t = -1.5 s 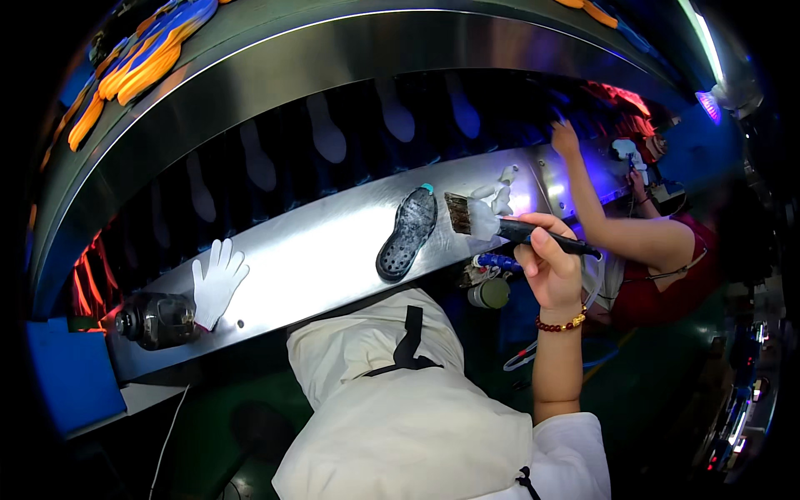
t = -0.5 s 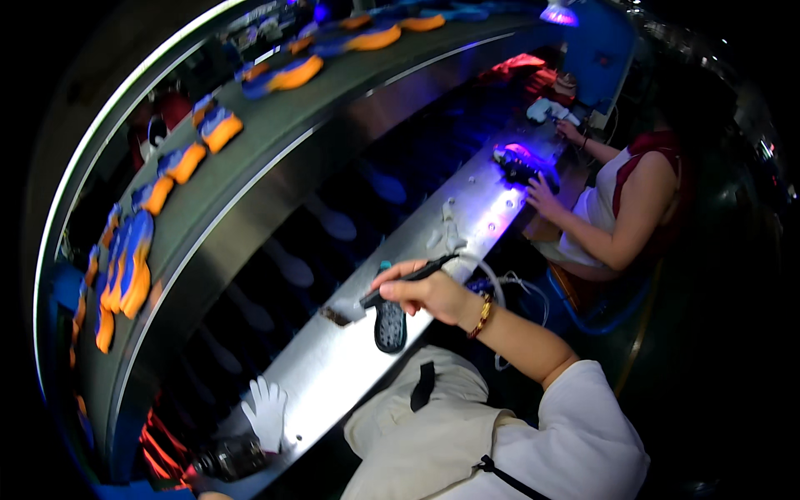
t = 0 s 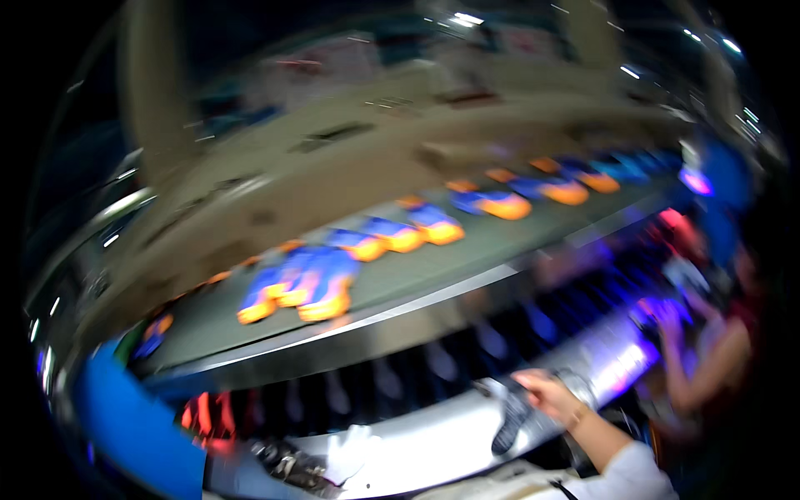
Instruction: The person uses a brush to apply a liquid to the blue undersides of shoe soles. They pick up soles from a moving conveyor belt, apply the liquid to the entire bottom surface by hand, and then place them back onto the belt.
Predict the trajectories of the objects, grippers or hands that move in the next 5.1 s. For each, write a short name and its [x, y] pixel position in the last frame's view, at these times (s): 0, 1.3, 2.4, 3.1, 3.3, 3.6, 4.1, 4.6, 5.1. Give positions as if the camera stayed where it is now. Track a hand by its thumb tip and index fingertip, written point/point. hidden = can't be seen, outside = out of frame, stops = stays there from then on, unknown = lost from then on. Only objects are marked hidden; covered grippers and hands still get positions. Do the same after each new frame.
black-handled brush with hose: [519, 390] [524, 406] [486, 412] [510, 409] [515, 430] [524, 432] [527, 428] [530, 431] [537, 432]
blue and orange shoe sole: hidden [268, 344] [481, 431] [483, 431] [473, 425] [448, 413] [433, 398] [477, 375] [508, 421]
left hand: [349, 434]/[362, 426] [265, 387]/[266, 376] [443, 428]/[478, 411] [439, 424]/[486, 409] [426, 425]/[479, 403] [404, 424]/[460, 393] [390, 411]/[446, 379] [447, 412]/[477, 397] [484, 421]/[504, 422]
right hand: [523, 378]/[515, 377] [527, 406]/[523, 401] [477, 412]/[476, 405] [504, 423]/[496, 417] [507, 433]/[499, 426] [518, 438]/[511, 430] [521, 436]/[513, 427] [523, 439]/[514, 430] [535, 439]/[524, 438]

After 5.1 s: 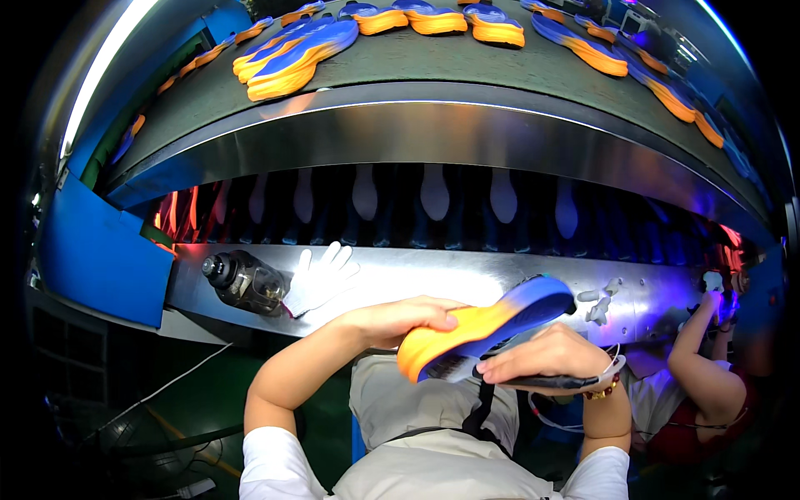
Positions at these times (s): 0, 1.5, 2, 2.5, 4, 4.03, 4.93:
black-handled brush with hose: [519, 377] [494, 360] [514, 337] [509, 360] [545, 289] [555, 276] [569, 292]
blue and orange shoe sole: [485, 327] [422, 292] [406, 249] [439, 221] [479, 290] [477, 289] [164, 103]
left hand: [452, 315]/[478, 320] [363, 258]/[444, 244] [341, 244]/[425, 217] [389, 259]/[439, 234] [447, 284]/[483, 285] [443, 285]/[480, 288] [269, 61]/[264, 75]
right hand: [511, 384]/[497, 377] [480, 366]/[478, 348] [515, 348]/[512, 330] [501, 363]/[499, 347] [540, 297]/[532, 284] [546, 282]/[540, 269] [568, 289]/[562, 282]

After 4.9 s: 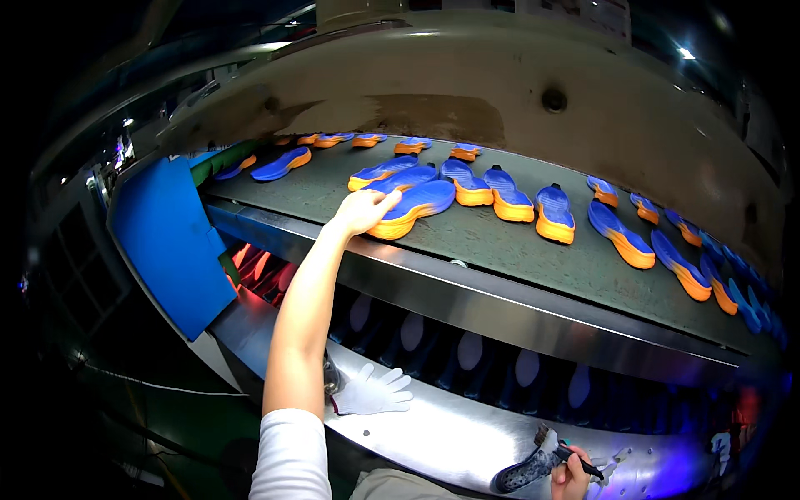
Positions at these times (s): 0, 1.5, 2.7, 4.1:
black-handled brush with hose: [570, 455] [599, 466] [596, 491] [601, 473]
dark translucent water bottle: [329, 375] [306, 364] [369, 374] [364, 387]
blue and orange shoe sole: [400, 181] [463, 432] stops
blue and orange shoe sole: [412, 207] [499, 446] stops
left hand: [396, 200]/[385, 204] [336, 390]/[312, 389] [359, 399]/[354, 388] [366, 364]/[357, 344]
right hand: [569, 453]/[566, 447] [608, 467]/[603, 459] [597, 486]/[595, 480] [611, 475]/[607, 467]

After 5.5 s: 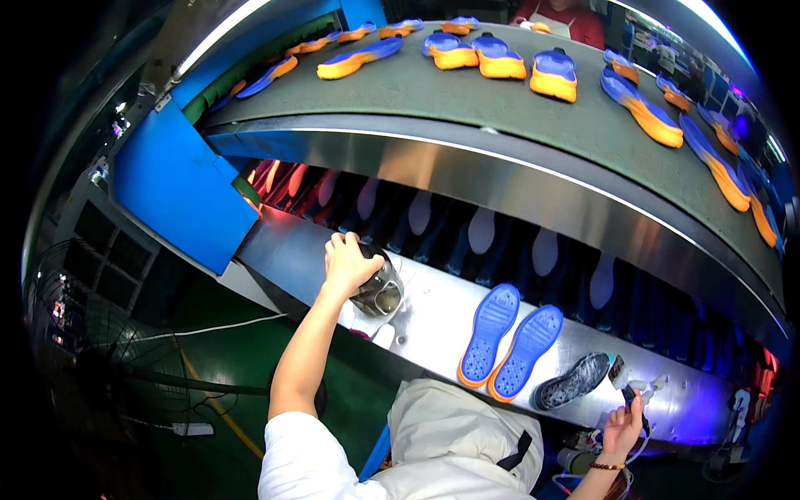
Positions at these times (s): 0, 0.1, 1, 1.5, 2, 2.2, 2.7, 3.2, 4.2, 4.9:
black-handled brush with hose: [630, 395] [630, 397] [637, 388] [634, 375] [640, 379] [644, 390] [636, 400] [628, 395] [621, 390] [614, 391]
blue and orange shoe sole: [359, 57] [359, 57] [407, 68] [438, 77] [350, 160] [433, 338] [489, 329] [497, 332] stops
blue and orange shoe sole: [449, 51] [449, 51] hidden hidden [367, 192] [461, 388] [529, 348] stops
blue and orange shoe sole: [498, 56] [498, 56] [498, 56] [498, 56] [498, 56] [498, 56] [498, 56] [498, 56] [646, 95] [509, 152]
blue and orange shoe sole: [552, 74] [552, 74] [552, 74] [552, 74] [552, 74] [552, 74] [552, 74] [552, 74] [674, 135] [682, 141]
left hand: [376, 258]/[353, 239] [372, 253]/[349, 235] [335, 83]/[319, 74] [441, 76]/[431, 55] [278, 251]/[259, 211] [372, 402]/[347, 355] [489, 394]/[495, 380] [497, 89]/[500, 67] [672, 149]/[670, 138] [464, 220]/[471, 206]
right hand: [638, 400]/[635, 390] [639, 401]/[636, 391] [644, 396]/[644, 392] [638, 377]/[637, 370] [648, 382]/[645, 373] [650, 388]/[646, 379] [642, 402]/[639, 393] [633, 395]/[632, 387] [624, 389]/[623, 382] [611, 381]/[609, 369]

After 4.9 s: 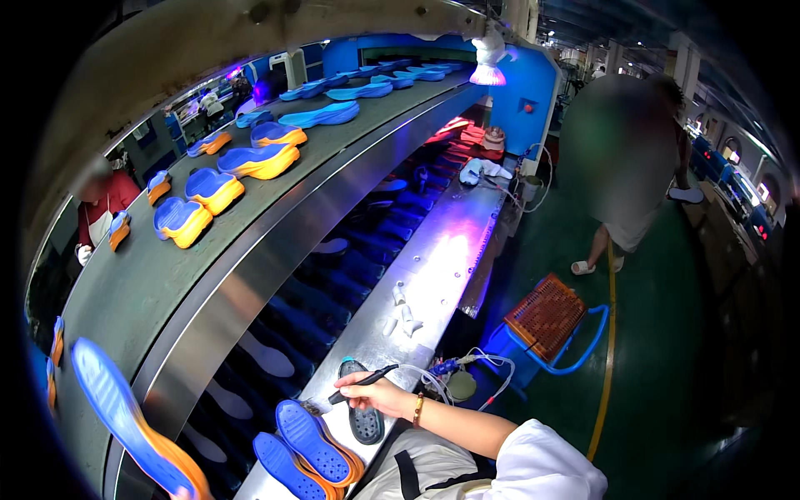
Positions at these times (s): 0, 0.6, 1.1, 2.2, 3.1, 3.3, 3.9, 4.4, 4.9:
black-handled brush with hose: [358, 385] [332, 419] [290, 427] [306, 421] [311, 443] [329, 453] [326, 444] [349, 468] [361, 450]
blue and orange shoe sole: [135, 419] [300, 463] [316, 460] [315, 458] [273, 468] [252, 478] [223, 476] [279, 433] [309, 467]
left hand: [174, 488]/[167, 474] [271, 477]/[301, 442] [287, 477]/[310, 438] [280, 468]/[307, 430] [257, 493]/[278, 440] outside/[261, 448] outside/[225, 447] [274, 468]/[293, 442] [289, 473]/[318, 460]
right hand: [342, 392]/[334, 387] [331, 425]/[317, 420] [289, 437]/[281, 431] [315, 435]/[305, 427] [325, 464]/[310, 459] [332, 472]/[318, 469] [339, 457]/[322, 454] [355, 481]/[337, 480] [366, 461]/[348, 465]

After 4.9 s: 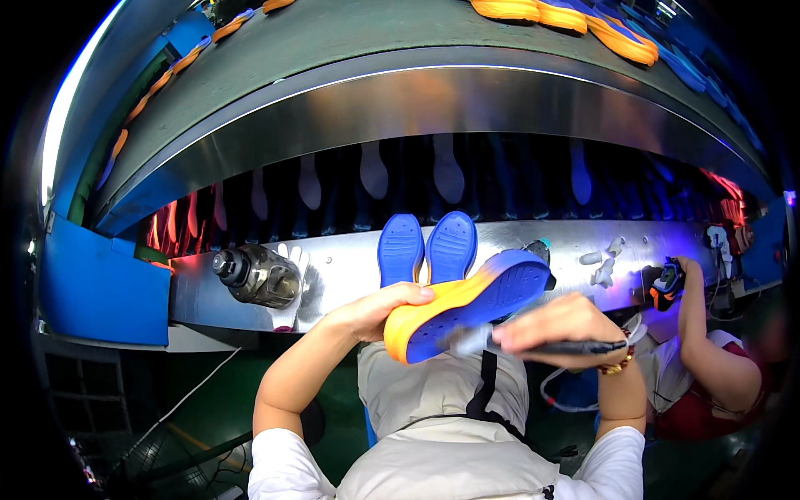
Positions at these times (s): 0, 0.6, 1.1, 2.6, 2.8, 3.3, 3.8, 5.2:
black-handled brush with hose: [535, 344] [521, 332] [483, 381] [503, 329] [496, 385] [516, 353] [511, 301] [552, 291]
blue and orange shoe sole: [400, 256] [400, 256] [400, 256] [400, 256] [400, 256] [400, 256] [400, 256] [403, 274]
blue and orange shoe sole: [468, 304] [404, 276] [413, 275] [436, 190] [458, 212] [469, 304] [467, 278] hidden
left hand: [434, 287]/[460, 299] [348, 245]/[411, 240] [357, 248]/[428, 232] [369, 229]/[428, 206] [385, 229]/[444, 223] [447, 282]/[469, 289] [417, 272]/[456, 272] [391, 292]/[393, 287]
right hand: [522, 355]/[508, 343] [510, 338]/[506, 319] [468, 370]/[463, 360] [487, 344]/[480, 327] [482, 384]/[474, 372] [519, 358]/[496, 353] [511, 311]/[499, 294] [564, 288]/[552, 278]

